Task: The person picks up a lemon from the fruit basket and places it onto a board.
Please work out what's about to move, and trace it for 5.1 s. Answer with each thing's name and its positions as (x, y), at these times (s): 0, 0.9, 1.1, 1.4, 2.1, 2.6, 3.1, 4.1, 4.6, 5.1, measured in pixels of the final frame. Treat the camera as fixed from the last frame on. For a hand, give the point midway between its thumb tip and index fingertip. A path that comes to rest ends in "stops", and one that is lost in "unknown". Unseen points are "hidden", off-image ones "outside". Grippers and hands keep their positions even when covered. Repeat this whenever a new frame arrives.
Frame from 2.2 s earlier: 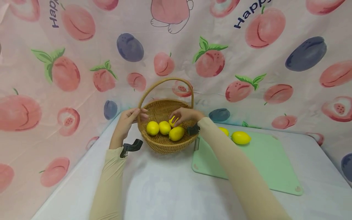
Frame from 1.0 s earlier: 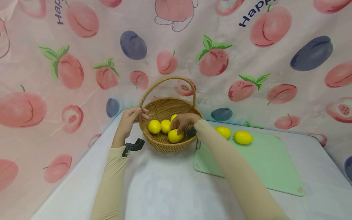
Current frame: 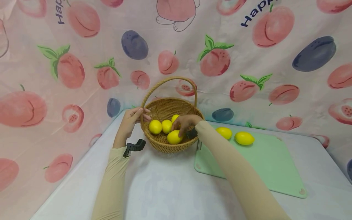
yellow lemon: (175, 137) (173, 138) (173, 138) (173, 138) (173, 138) (173, 137) (169, 131) (178, 120) (195, 123) (211, 127)
right hand: (176, 133) (173, 134) (173, 134) (173, 134) (174, 135) (174, 134) (170, 128) (181, 118) (197, 121) (214, 126)

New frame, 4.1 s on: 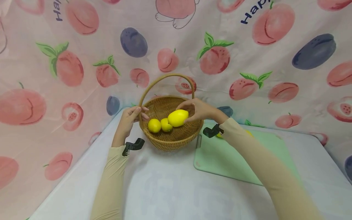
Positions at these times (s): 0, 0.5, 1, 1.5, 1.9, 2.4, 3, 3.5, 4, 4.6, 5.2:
yellow lemon: (178, 118) (194, 121) (211, 125) (226, 127) (239, 129) (256, 130) (267, 134) (271, 138) (268, 142) (268, 141) (267, 138)
right hand: (181, 116) (197, 119) (214, 124) (230, 126) (242, 128) (258, 129) (271, 134) (275, 138) (272, 141) (270, 139) (268, 137)

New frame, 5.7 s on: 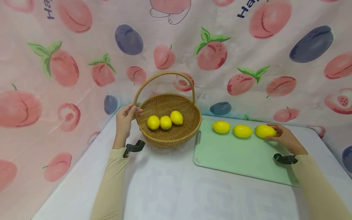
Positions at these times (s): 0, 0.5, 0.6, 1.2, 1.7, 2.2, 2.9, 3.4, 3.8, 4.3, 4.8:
right hand: (265, 131) (266, 133) (266, 133) (265, 132) (265, 133) (265, 132) (272, 121) (266, 110) (248, 105) (218, 102) (195, 101)

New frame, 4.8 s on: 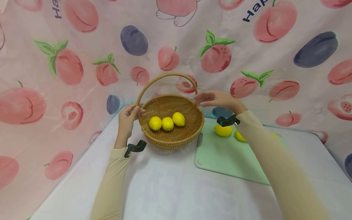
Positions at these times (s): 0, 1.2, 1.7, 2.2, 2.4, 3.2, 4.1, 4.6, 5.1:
yellow lemon: (179, 119) (179, 119) (179, 119) (180, 120) (180, 121) (181, 125) (181, 128) (179, 123) (168, 134)
right hand: (198, 103) (172, 109) (174, 114) (176, 116) (177, 117) (179, 122) (180, 127) (178, 121) (179, 118)

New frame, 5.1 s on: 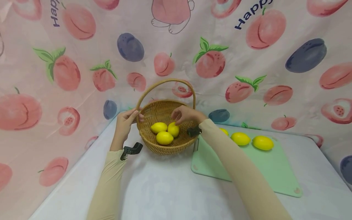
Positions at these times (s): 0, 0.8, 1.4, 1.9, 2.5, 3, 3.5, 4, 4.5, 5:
yellow lemon: (164, 138) (165, 139) (166, 142) (166, 143) (163, 139) (164, 130) (175, 120) (195, 116) (212, 124) (221, 138)
right hand: (175, 122) (166, 133) (165, 141) (166, 143) (164, 138) (164, 128) (177, 119) (197, 116) (213, 124) (223, 138)

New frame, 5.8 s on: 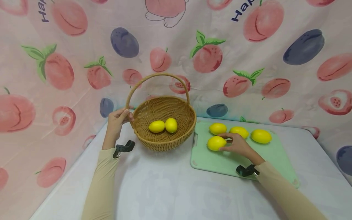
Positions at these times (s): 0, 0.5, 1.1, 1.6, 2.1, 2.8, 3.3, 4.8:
right hand: (219, 143) (218, 143) (217, 145) (217, 146) (217, 145) (216, 143) (219, 136) (179, 108)

